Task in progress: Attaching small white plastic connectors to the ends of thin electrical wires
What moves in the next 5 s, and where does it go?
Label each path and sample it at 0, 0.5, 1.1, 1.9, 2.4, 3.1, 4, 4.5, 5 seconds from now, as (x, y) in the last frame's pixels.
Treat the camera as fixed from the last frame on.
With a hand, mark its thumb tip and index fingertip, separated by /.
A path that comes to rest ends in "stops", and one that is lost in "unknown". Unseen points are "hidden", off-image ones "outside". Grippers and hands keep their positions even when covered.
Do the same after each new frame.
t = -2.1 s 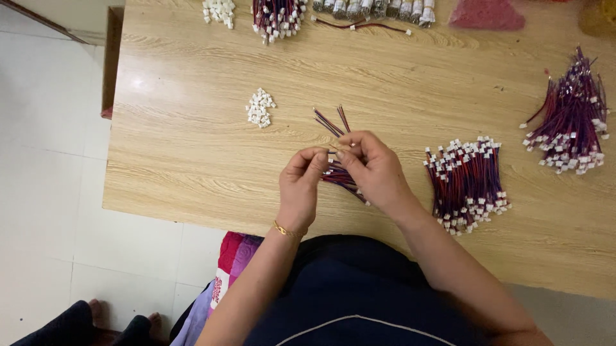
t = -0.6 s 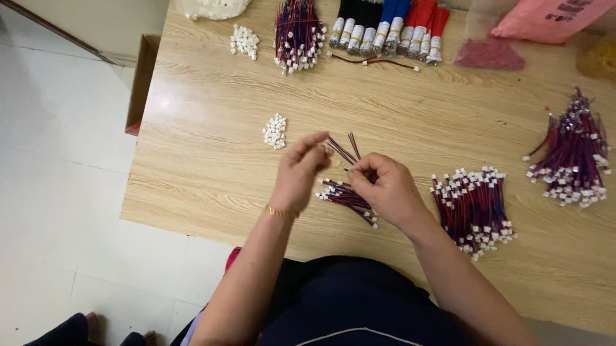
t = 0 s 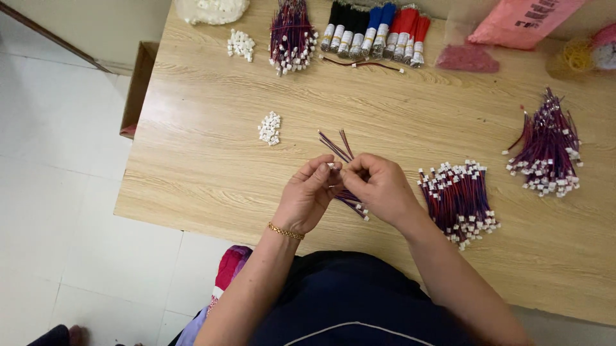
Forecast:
red and blue wire lead: (341, 171) (338, 171) (341, 169) (341, 155) (342, 157) (342, 162) (341, 185) hidden hidden
small white plastic connector: (332, 165) (329, 166) (334, 166) (335, 154) (335, 156) (337, 161) (321, 181) hidden hidden
left hand: (325, 166)/(331, 158) (322, 166)/(329, 157) (326, 167)/(331, 159) (329, 152)/(333, 149) (327, 156)/(333, 150) (333, 164)/(336, 158) (320, 186)/(319, 179) (324, 179)/(324, 169) (319, 177)/(319, 166)
right hand: (343, 175)/(346, 178) (341, 173)/(342, 175) (344, 175)/(346, 177) (346, 156)/(343, 154) (345, 162)/(347, 162) (344, 163)/(346, 168) (349, 166)/(355, 161) (355, 167)/(359, 163) (355, 160)/(362, 157)

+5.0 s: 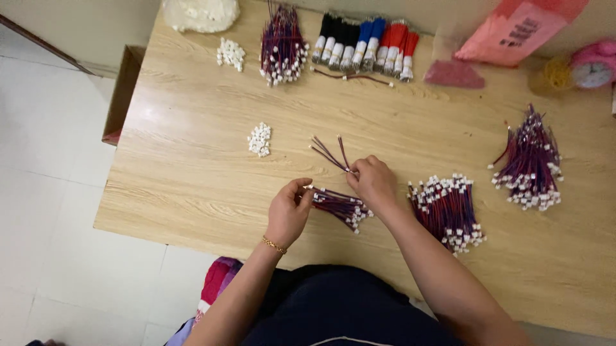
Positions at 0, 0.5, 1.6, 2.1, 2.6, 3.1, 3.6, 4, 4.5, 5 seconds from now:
red and blue wire lead: (330, 160) (330, 166) (341, 163) (329, 183) (323, 178) (324, 181) (335, 179) stops
left hand: (311, 193)/(311, 182) (335, 171)/(332, 154) (307, 174)/(310, 177) (321, 182)/(323, 184) (314, 179)/(316, 179) (314, 180)/(315, 183) (266, 166)/(261, 160) (270, 154)/(267, 152) (272, 154)/(269, 152) (305, 160)/(304, 161)
right hand: (347, 175)/(354, 172) (340, 173)/(341, 163) (376, 159)/(383, 140) (331, 189)/(331, 189) (332, 190)/(333, 189) (331, 184)/(327, 179) (338, 184)/(338, 184) (337, 180)/(338, 181) (340, 182)/(339, 183) (339, 186)/(342, 185)

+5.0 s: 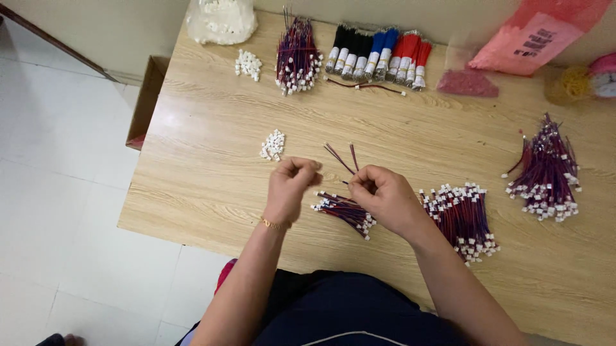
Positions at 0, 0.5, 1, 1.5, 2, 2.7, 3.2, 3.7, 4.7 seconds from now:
red and blue wire lead: (347, 184) (349, 198) (352, 199) (344, 192) (345, 192) (344, 192) (346, 189) (345, 188) hidden
left hand: (316, 165)/(315, 166) (329, 188)/(338, 184) (332, 192)/(339, 187) (329, 183)/(336, 180) (327, 185)/(335, 181) (328, 187)/(336, 182) (332, 183)/(338, 180) (337, 186)/(342, 182) (334, 175)/(335, 160)
right hand: (348, 191)/(351, 191) (351, 205)/(356, 207) (354, 209)/(358, 209) (350, 201)/(345, 195) (350, 197)/(354, 201) (349, 195)/(355, 200) (351, 194)/(359, 200) (347, 189)/(356, 193) (354, 179)/(357, 173)

